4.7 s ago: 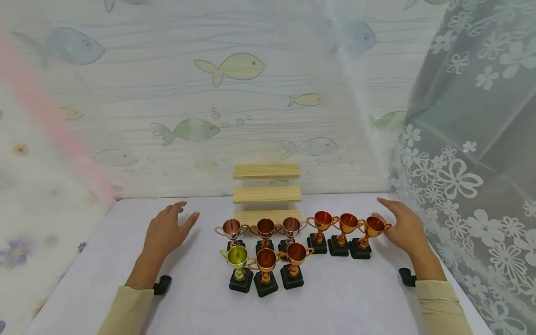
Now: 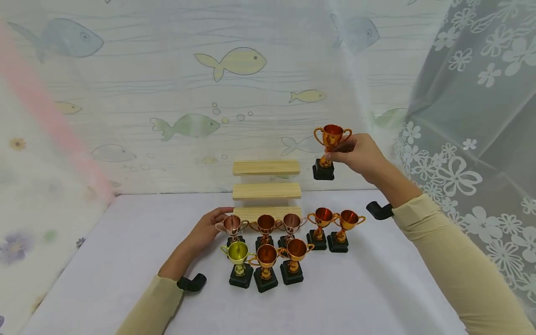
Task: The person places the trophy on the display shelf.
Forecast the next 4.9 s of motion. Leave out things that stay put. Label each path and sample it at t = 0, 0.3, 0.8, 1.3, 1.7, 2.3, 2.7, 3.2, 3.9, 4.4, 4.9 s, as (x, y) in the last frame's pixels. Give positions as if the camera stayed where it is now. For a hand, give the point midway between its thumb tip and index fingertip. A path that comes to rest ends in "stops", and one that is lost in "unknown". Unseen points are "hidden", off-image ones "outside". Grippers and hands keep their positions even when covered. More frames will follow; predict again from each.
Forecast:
orange-gold trophy with black base: (328, 151) (309, 144) (277, 138) (256, 139) (247, 145) (244, 148) stops
right hand: (324, 154) (306, 148) (274, 141) (253, 142) (244, 147) (240, 149) (246, 152) (271, 157) (318, 179) (345, 197) (346, 220)

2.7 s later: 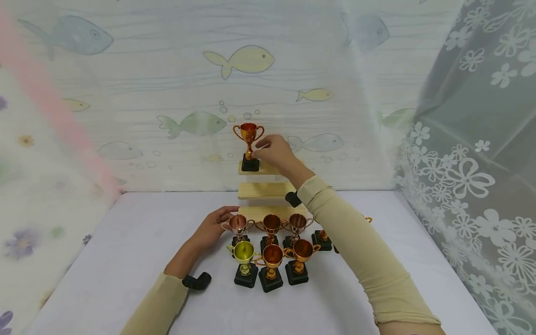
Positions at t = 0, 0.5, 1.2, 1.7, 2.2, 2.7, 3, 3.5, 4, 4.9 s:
orange-gold trophy with black base: (348, 233) (348, 233) (348, 233) (348, 233) (348, 233) (348, 233) (352, 233) (356, 234) (358, 231) (365, 209)
right hand: (252, 151) (278, 156) (326, 179) (353, 198) (353, 221) (347, 230) (345, 230) (345, 232) (349, 231) (358, 207)

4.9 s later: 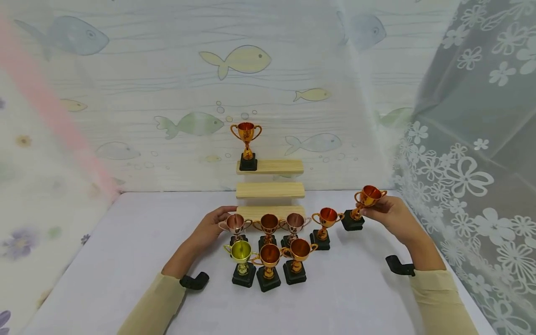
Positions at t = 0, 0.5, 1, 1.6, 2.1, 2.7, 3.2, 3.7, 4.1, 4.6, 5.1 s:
orange-gold trophy with black base: (361, 207) (349, 178) (325, 165) (296, 146) (279, 148) (275, 147) stops
right hand: (356, 207) (345, 179) (321, 166) (293, 148) (275, 150) (271, 149) (267, 149) (274, 151) (286, 157) (313, 171) (331, 189)

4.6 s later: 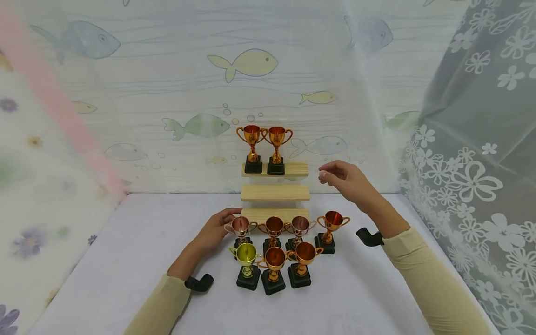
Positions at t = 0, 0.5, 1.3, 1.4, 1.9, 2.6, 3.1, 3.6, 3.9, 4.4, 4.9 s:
orange-gold trophy with red interior: (329, 233) (329, 233) (329, 233) (329, 233) (329, 232) (331, 225) (332, 209) (326, 183) (321, 168) (311, 155) (303, 152)
right hand: (318, 173) (336, 192) (331, 227) (328, 230) (325, 232) (328, 225) (328, 210) (322, 183) (318, 169) (308, 158) (301, 155)

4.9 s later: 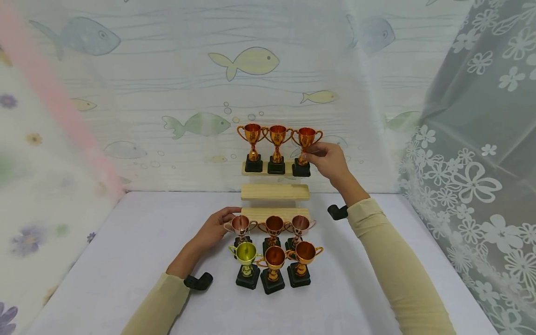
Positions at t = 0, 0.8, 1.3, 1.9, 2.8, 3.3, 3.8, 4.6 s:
rose-bronze trophy with black base: (298, 234) (298, 234) (298, 234) (298, 234) (298, 234) (298, 234) (298, 234) (305, 220)
right hand: (301, 154) (298, 153) (311, 162) (317, 192) (300, 232) (294, 237) (296, 236) (302, 224)

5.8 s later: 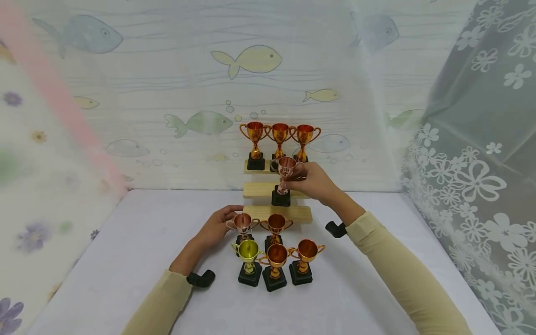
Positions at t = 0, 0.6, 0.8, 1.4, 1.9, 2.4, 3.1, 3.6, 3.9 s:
rose-bronze trophy with black base: (284, 181) (266, 177) (263, 177) (257, 176) stops
right hand: (280, 183) (262, 179) (260, 179) (254, 177) (254, 176) (276, 178) (301, 218) (308, 251) (306, 263)

